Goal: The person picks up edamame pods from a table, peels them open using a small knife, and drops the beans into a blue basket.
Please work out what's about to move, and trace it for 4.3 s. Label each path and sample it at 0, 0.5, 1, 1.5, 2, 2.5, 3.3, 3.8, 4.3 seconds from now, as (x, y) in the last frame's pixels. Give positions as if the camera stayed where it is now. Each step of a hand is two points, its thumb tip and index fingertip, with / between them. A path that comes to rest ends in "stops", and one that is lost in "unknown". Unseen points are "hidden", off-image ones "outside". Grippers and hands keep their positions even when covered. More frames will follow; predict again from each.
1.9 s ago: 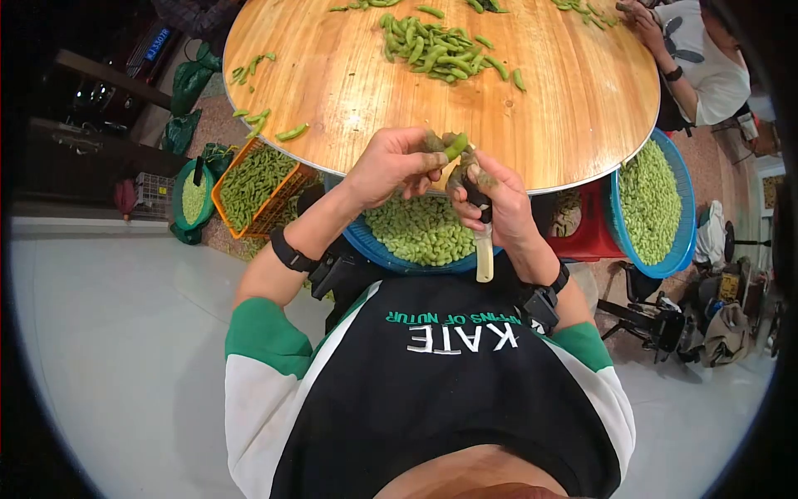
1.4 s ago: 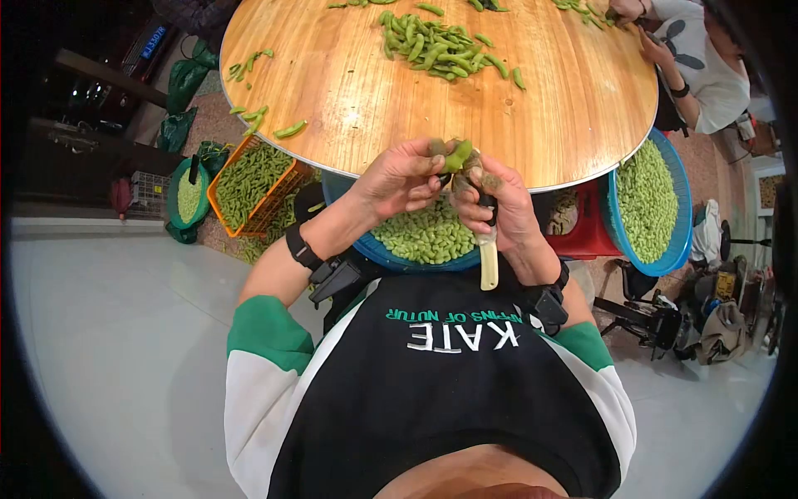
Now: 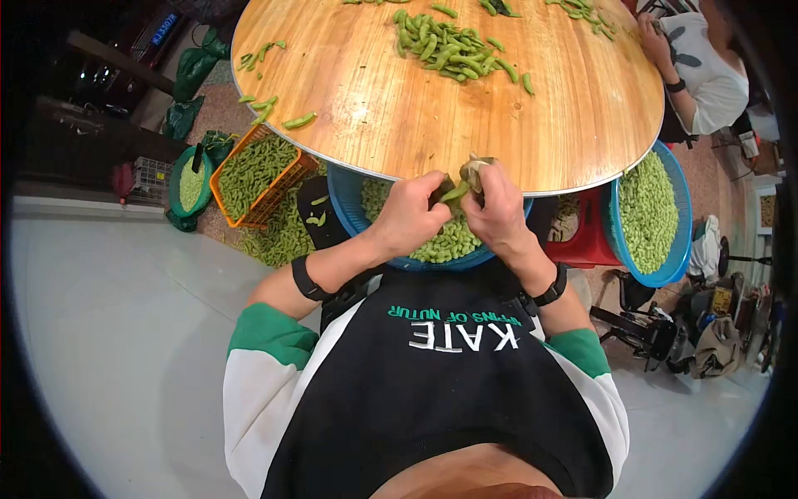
small knife with cream handle: hidden hidden hidden (494, 215) (491, 230) (496, 237) (489, 226) (482, 233) (484, 239)
green edamame pod: hidden hidden hidden (466, 100) (469, 140) (472, 150) (468, 161) (457, 164) (455, 164)
left hand: (446, 206)/(442, 199) (436, 214)/(440, 197) (417, 85)/(417, 72) (453, 110)/(456, 115) (454, 149)/(456, 155) (453, 151)/(466, 151) (452, 173)/(454, 173) (451, 159)/(457, 149) (448, 168)/(453, 170)
right hand: (469, 188)/(474, 172) (469, 192)/(473, 178) (447, 206)/(451, 194) (495, 148)/(480, 126) (488, 159)/(470, 154) (496, 164)/(474, 155) (482, 162)/(474, 148) (480, 166)/(466, 164) (475, 177)/(453, 160)

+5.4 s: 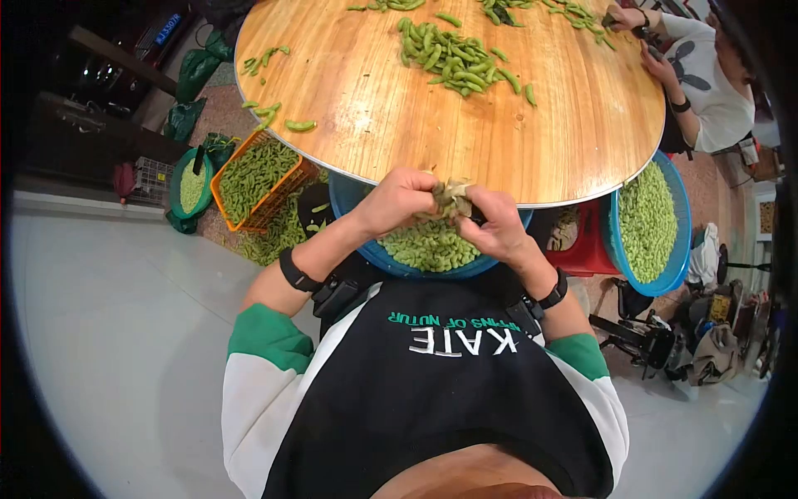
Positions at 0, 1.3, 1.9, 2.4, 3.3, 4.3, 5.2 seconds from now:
small knife with cream handle: hidden (501, 233) (493, 240) (493, 241) (495, 257) hidden (490, 247)
green edamame pod: hidden (477, 102) (475, 151) (472, 156) (478, 158) (458, 196) (448, 198)
left hand: (434, 205)/(437, 211) (461, 119)/(462, 103) (471, 165)/(470, 158) (464, 169)/(459, 163) (458, 164)/(459, 168) (444, 200)/(448, 200) (430, 205)/(440, 195)
right hand: (457, 213)/(456, 198) (506, 170)/(492, 150) (493, 174)/(475, 166) (487, 173)/(471, 174) (502, 180)/(487, 175) (471, 196)/(479, 185) (466, 192)/(467, 189)

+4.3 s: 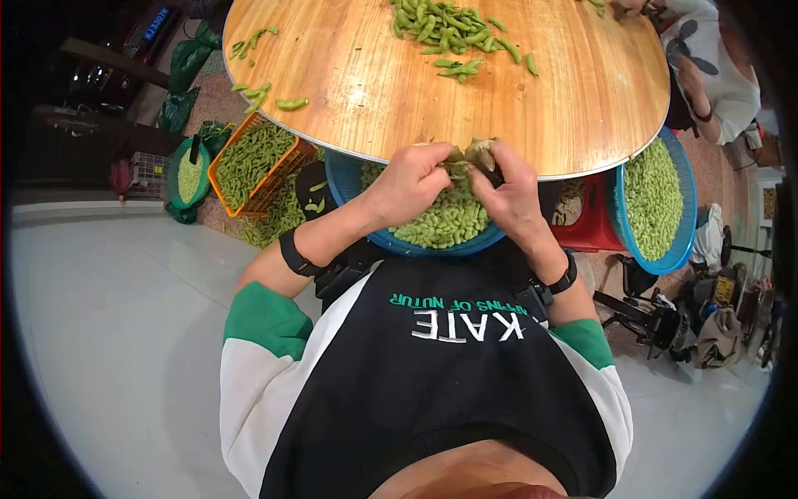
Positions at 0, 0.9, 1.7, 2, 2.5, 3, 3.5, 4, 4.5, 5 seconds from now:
small knife with cream handle: hidden (493, 222) (504, 228) (506, 205) (498, 208) (500, 212) (498, 211) (496, 211) (500, 207) (504, 204)
green edamame pod: hidden hidden hidden (452, 55) (484, 109) (481, 118) (475, 122) (476, 127) (472, 135) (472, 145)
left hand: (443, 173)/(447, 173) (428, 178)/(439, 167) (457, 73)/(459, 64) (449, 65)/(448, 59) (469, 116)/(469, 125) (459, 129)/(463, 132) (465, 122)/(469, 133) (461, 128)/(471, 132) (458, 123)/(464, 141) (468, 136)/(461, 147)
right hand: (472, 168)/(480, 157) (467, 164)/(467, 161) (478, 177)/(463, 150) (505, 141)/(492, 119) (501, 130)/(483, 127) (502, 137)/(479, 119) (495, 141)/(475, 115) (492, 145)/(473, 127) (494, 142)/(478, 133) (479, 149)/(477, 147)

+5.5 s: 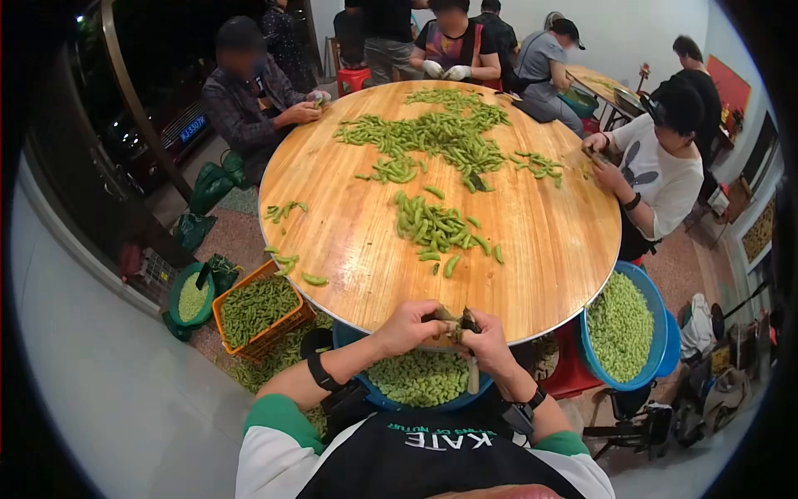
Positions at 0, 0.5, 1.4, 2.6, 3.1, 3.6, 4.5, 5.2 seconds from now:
green edamame pod: (451, 327) (446, 334) (440, 339) hidden hidden hidden hidden hidden
green edamame pod: (450, 264) (450, 264) (450, 264) (450, 264) (451, 267) (469, 301) (462, 312) (461, 316)
left hand: (447, 324)/(447, 324) (442, 326)/(447, 330) (431, 340)/(435, 335) (362, 288)/(361, 286) (443, 264)/(453, 259) (460, 308)/(460, 307) (454, 320)/(453, 320) (445, 330)/(448, 330)
right hand: (455, 332)/(457, 330) (458, 339)/(457, 336) (449, 339)/(455, 331) (436, 358)/(434, 353) (467, 328)/(456, 317) (479, 319)/(465, 315) (476, 321)/(463, 315) (458, 327)/(461, 310)

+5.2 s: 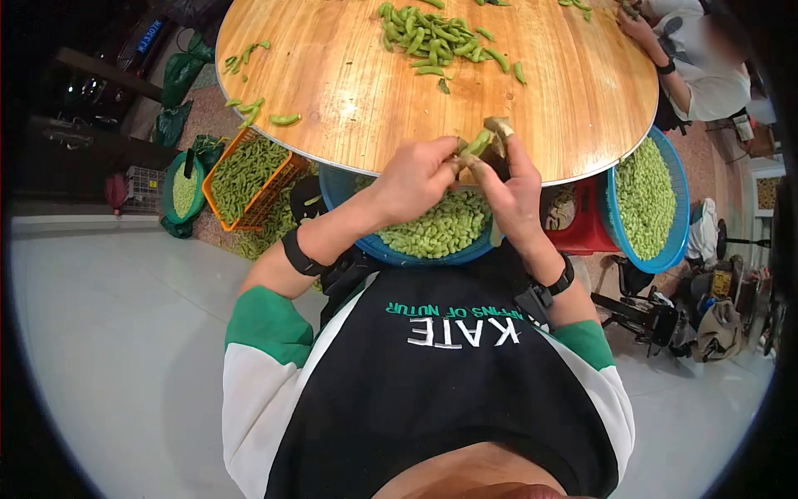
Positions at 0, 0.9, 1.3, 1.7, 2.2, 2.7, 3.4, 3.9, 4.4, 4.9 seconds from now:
small knife with cream handle: (496, 227) hidden hidden hidden hidden (504, 196) (516, 225) (499, 197) (488, 214) (493, 225)
green edamame pod: (476, 145) (466, 183) (464, 188) (403, 190) (333, 196) hidden hidden hidden hidden hidden
green edamame pod: hidden hidden hidden hidden hidden hidden hidden (483, 93) (473, 120) (460, 140)
left hand: (456, 163)/(460, 163) (454, 193)/(457, 186) (453, 202)/(457, 195) (449, 222)/(448, 215) (312, 201)/(317, 190) (340, 138)/(345, 130) (460, 49)/(461, 45) (470, 100)/(468, 98) (461, 132)/(458, 129) (446, 130)/(449, 134)
right hand: (475, 158)/(478, 136) (469, 187)/(475, 156) (471, 199)/(472, 165) (469, 210)/(467, 184) (445, 222)/(439, 208) (412, 175)/(410, 161) (426, 237)/(419, 223) (504, 123)/(490, 101) (485, 143)/(467, 121) (487, 153)/(472, 149)

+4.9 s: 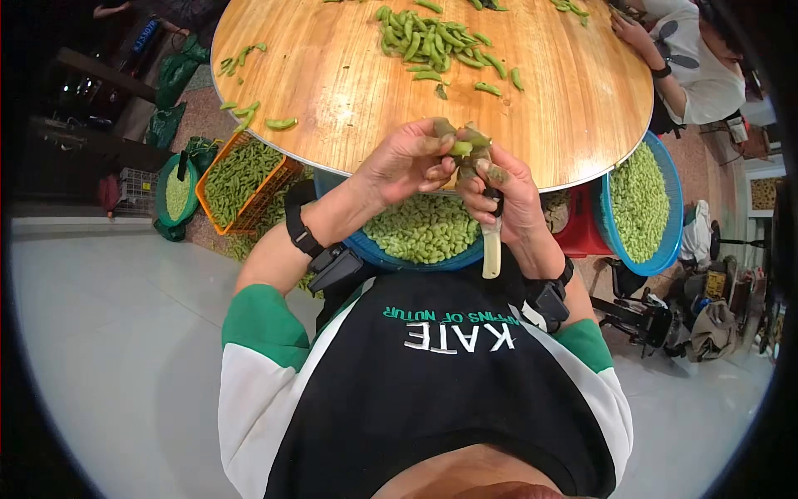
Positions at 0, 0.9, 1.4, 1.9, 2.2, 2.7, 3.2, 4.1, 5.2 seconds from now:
small knife with cream handle: (491, 233) (489, 248) (500, 261) (498, 245) (497, 221) (503, 215) (491, 226) (502, 242) (497, 252)
green edamame pod: (460, 148) (465, 161) (455, 189) (335, 130) (273, 106) stops
green edamame pod: (489, 87) (489, 87) (489, 87) (489, 87) (489, 87) (505, 113) (477, 135) (474, 154) (448, 171)
left hand: (446, 137)/(448, 141) (448, 162)/(454, 161) (440, 211)/(465, 194) (318, 129)/(319, 119) (452, 86)/(458, 83) (500, 117)/(492, 122) (469, 136)/(466, 141) (461, 162)/(448, 156) (444, 170)/(463, 168)
right hand: (487, 161)/(472, 157) (477, 183)/(456, 155) (482, 197)/(460, 174) (479, 186)/(460, 163) (494, 157)/(477, 139) (519, 144)/(505, 129) (493, 156)/(475, 143) (495, 167)/(480, 164) (462, 191)/(453, 178)

